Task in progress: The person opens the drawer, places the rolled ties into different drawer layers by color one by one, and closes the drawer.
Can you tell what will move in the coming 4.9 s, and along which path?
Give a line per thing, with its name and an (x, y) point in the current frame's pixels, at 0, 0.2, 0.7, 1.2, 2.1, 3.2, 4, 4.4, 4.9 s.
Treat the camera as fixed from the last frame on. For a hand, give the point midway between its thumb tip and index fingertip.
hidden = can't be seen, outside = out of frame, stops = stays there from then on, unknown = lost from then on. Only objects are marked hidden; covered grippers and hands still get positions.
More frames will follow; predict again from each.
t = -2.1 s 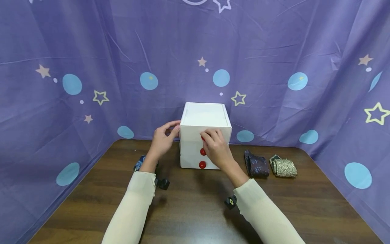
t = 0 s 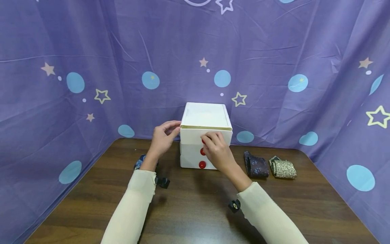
white drawer with red knob: (205, 136) (205, 136) (204, 137) (205, 136) (206, 137) (206, 140) (206, 142) (206, 143) (206, 145)
right hand: (199, 140) (199, 141) (199, 142) (199, 142) (199, 145) (199, 150) (199, 155) (200, 157) (199, 161)

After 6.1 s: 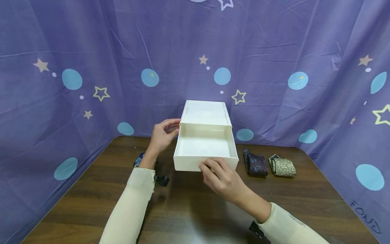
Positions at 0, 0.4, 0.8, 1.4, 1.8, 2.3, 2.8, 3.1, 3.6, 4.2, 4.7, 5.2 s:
green patterned rolled tie: (283, 167) (283, 167) (283, 167) (283, 167) (283, 167) (283, 167) (283, 167) (283, 167) (283, 166) (281, 164) (280, 162) (280, 157)
right hand: (198, 168) (197, 171) (197, 172) (195, 174) (207, 157) (242, 137) (261, 141) (267, 151) (271, 165) (273, 168) (271, 161) (272, 155)

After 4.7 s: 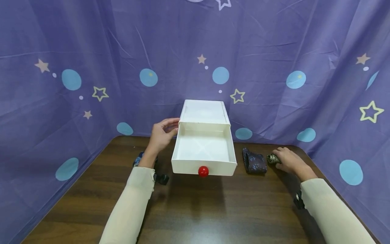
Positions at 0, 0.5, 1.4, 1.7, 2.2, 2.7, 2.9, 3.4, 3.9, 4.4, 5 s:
green patterned rolled tie: (277, 160) (277, 155) (278, 137) (275, 130) (265, 123) (253, 119) (247, 120) (224, 126) (206, 136) (203, 143) (206, 146)
right hand: (269, 159) (270, 153) (272, 136) (268, 129) (259, 122) (247, 118) (243, 118) (222, 123) (204, 133) (199, 141) (197, 148)

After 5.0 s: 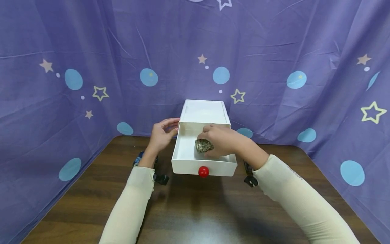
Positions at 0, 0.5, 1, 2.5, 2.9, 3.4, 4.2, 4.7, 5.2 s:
right hand: (197, 148) (196, 146) (197, 148) (189, 172) (192, 179) (194, 179) (194, 176) (195, 172) (194, 169)

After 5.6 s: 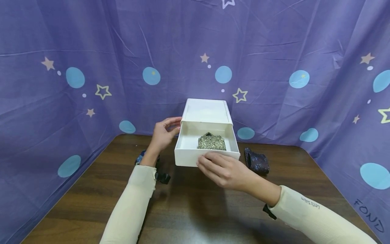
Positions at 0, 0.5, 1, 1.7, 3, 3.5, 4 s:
white drawer with red knob: (207, 145) (208, 144) (208, 142) (208, 140) (208, 137) (207, 136) (207, 134)
right hand: (197, 165) (199, 161) (198, 158) (199, 153) (199, 147) (198, 144) (199, 142)

